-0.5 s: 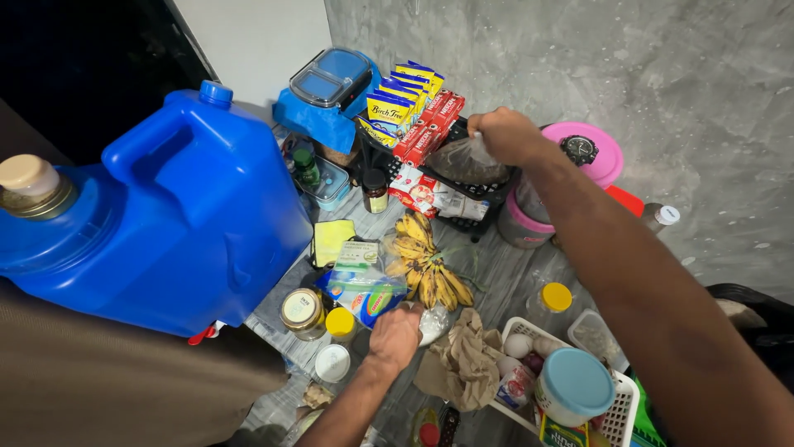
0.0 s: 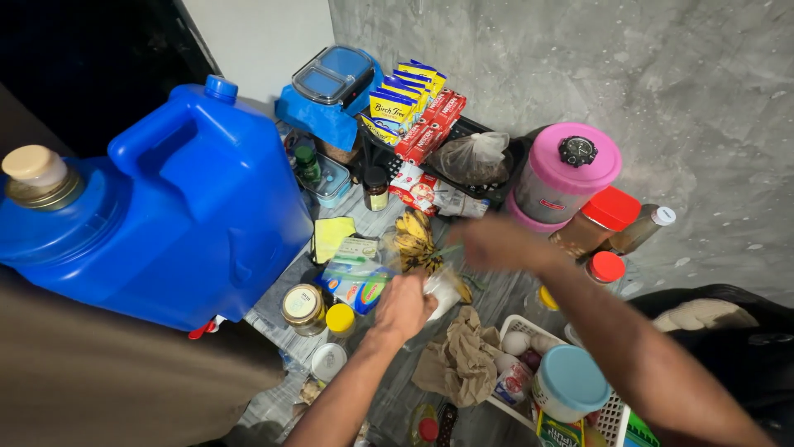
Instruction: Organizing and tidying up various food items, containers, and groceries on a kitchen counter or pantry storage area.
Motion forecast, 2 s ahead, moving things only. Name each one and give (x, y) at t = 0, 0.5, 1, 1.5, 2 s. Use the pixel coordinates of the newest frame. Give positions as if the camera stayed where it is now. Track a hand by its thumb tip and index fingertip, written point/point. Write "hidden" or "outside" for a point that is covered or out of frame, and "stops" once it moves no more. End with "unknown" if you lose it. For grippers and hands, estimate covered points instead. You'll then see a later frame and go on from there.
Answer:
small plastic bag of white powder: (440, 296) (477, 237) (479, 94) (474, 134) (485, 129)
left hand: (427, 298)/(421, 286) (471, 224)/(456, 197) (422, 313)/(416, 305) (391, 349)/(383, 338) (361, 371)/(351, 352)
right hand: (474, 262)/(449, 245) (479, 223)/(478, 207) (489, 75)/(504, 66) (476, 117)/(486, 94) (393, 273)/(358, 255)

